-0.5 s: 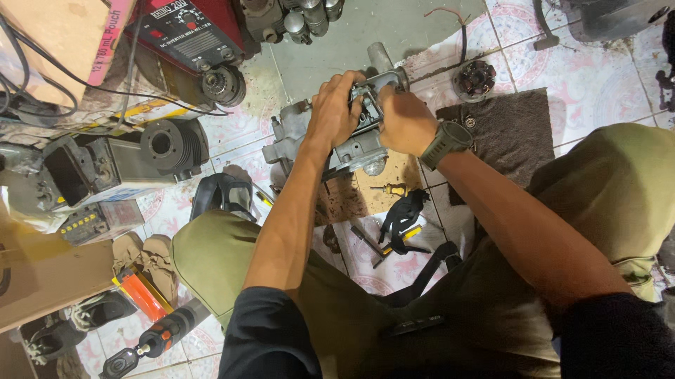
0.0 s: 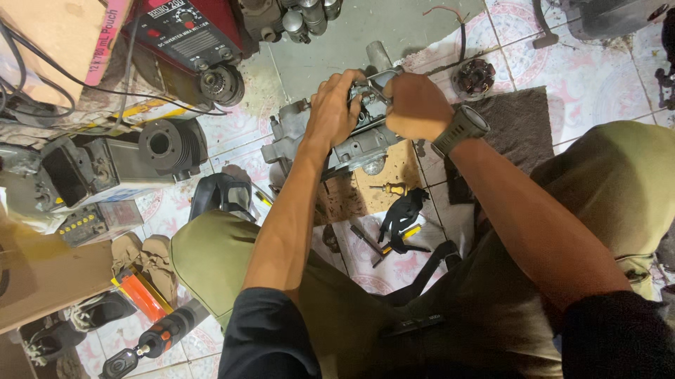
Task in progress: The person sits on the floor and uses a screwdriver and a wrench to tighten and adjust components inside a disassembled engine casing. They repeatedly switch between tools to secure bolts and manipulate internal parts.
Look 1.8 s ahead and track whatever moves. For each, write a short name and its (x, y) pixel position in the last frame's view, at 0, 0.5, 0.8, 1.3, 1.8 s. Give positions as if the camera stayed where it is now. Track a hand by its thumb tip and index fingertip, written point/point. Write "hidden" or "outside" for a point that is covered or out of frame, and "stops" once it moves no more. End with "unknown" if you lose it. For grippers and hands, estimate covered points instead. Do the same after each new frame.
small metal wrench: (378, 94) (377, 86) (377, 78) (378, 84) (380, 77)
right hand: (392, 109)/(388, 98) (392, 95)/(388, 94) (391, 74)/(382, 72) (387, 85)/(385, 92) (387, 71)/(390, 73)

